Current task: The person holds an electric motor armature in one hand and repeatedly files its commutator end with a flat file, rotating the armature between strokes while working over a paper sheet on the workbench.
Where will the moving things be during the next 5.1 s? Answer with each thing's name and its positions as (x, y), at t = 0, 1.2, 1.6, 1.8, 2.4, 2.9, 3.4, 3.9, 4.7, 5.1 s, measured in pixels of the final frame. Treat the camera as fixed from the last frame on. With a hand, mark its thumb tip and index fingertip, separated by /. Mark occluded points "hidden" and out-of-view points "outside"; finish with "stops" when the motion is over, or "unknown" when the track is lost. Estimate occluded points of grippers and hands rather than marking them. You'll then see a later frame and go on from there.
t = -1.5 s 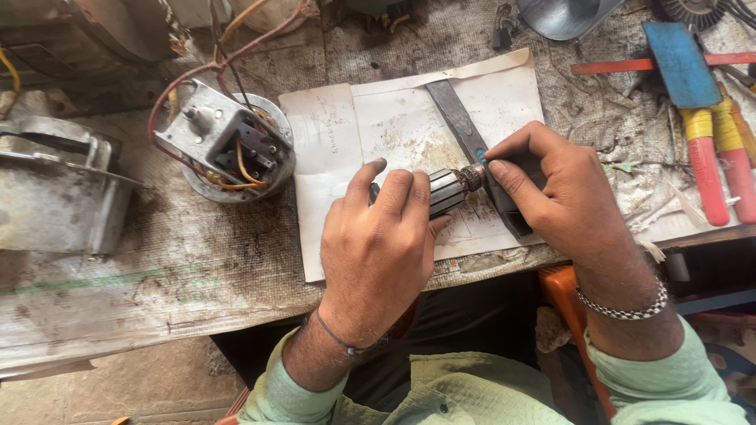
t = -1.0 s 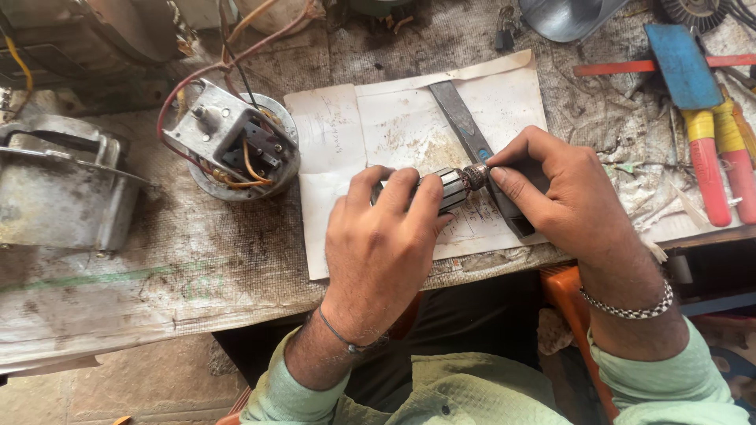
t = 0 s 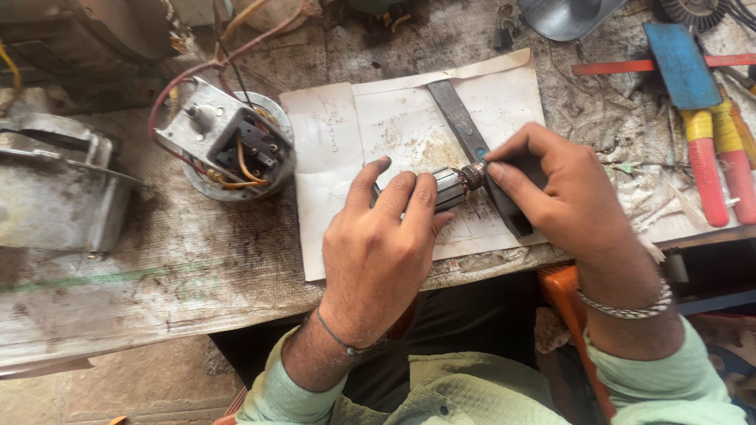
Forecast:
left hand: (445, 217)/(427, 177) (427, 217)/(424, 172) (431, 214)/(429, 177) (435, 226)/(430, 179) (437, 222)/(427, 172) (436, 224)/(426, 174) (424, 213)/(421, 173) (435, 218)/(423, 170) stops
right hand: (496, 169)/(495, 160) (496, 165)/(498, 158) (494, 171)/(496, 165) (497, 169)/(498, 161) (498, 170)/(501, 163) (493, 182)/(494, 174) (491, 184)/(492, 176) (493, 186)/(495, 178) (495, 176)/(499, 167) (497, 175)/(499, 169)

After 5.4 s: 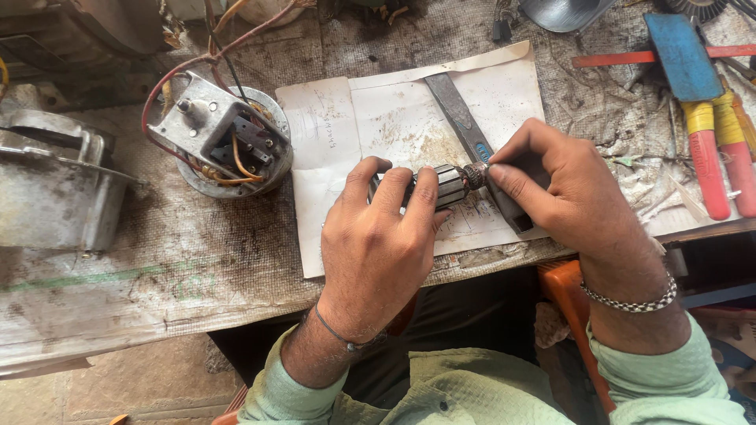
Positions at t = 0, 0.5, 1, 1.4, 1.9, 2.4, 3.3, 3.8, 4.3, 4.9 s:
left hand: (441, 217)/(428, 170) (442, 213)/(428, 168) (441, 216)/(428, 170) (441, 216)/(427, 171) (444, 217)/(427, 172) (447, 212)/(431, 169) (439, 216)/(431, 171) (438, 215)/(430, 170) (439, 218)/(430, 169) (428, 205)/(430, 169)

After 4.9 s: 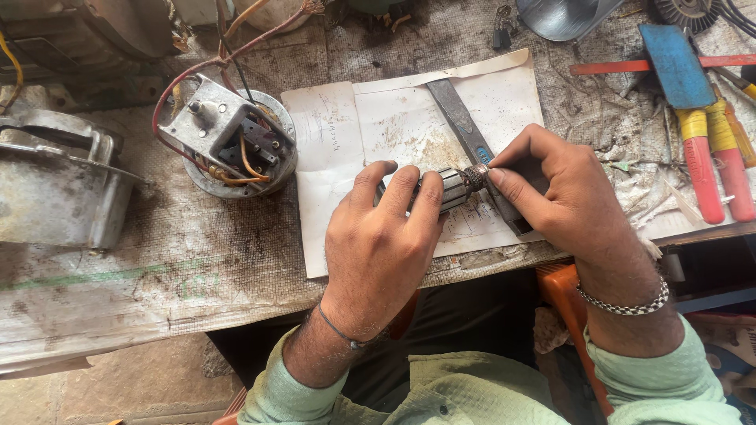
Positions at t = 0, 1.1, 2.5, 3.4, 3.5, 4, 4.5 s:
left hand: (429, 209)/(431, 173) (433, 212)/(435, 183) (441, 217)/(430, 172) stops

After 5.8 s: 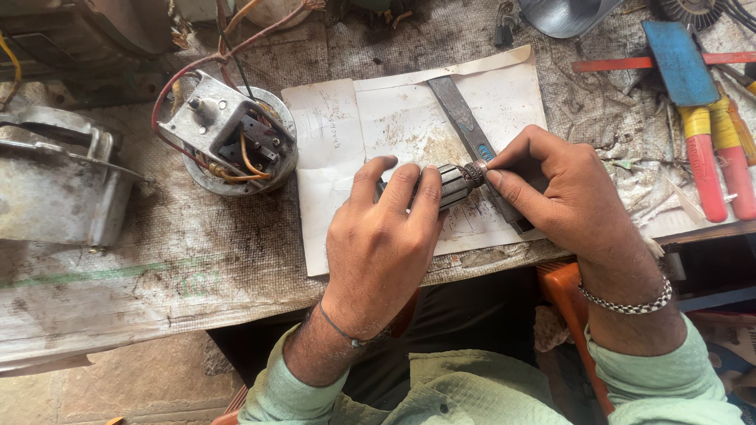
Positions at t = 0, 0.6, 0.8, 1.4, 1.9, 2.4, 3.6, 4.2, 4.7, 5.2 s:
left hand: (429, 208)/(431, 168) (431, 207)/(435, 173) (441, 214)/(435, 170) (446, 215)/(436, 169) (444, 214)/(434, 168) (441, 216)/(433, 168) (441, 218)/(431, 168) (438, 206)/(435, 177) stops

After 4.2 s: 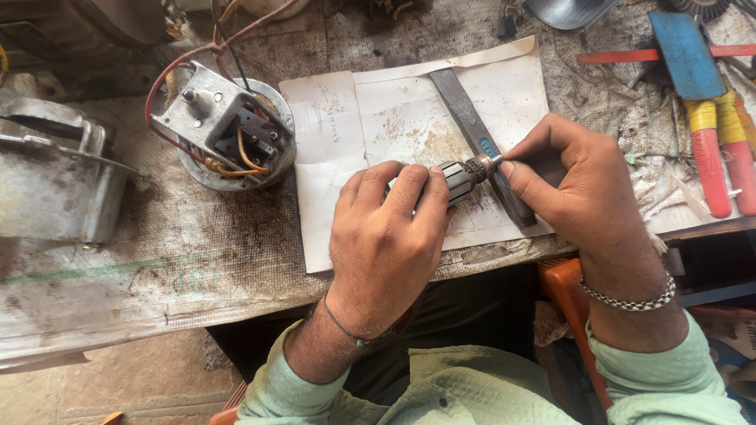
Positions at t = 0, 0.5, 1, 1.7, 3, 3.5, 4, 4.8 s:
small thin scraping blade: (499, 158) (494, 160) (489, 171) (491, 159) stops
left hand: (437, 202)/(434, 172) (440, 203)/(436, 175) (438, 204)/(435, 175) (445, 209)/(431, 165) (448, 216)/(435, 168) (450, 214)/(436, 168) (450, 214)/(436, 168) (437, 199)/(439, 166)
right hand: (506, 168)/(511, 163) (500, 170)/(505, 163) (496, 181)/(499, 171) (497, 167)/(502, 161) stops

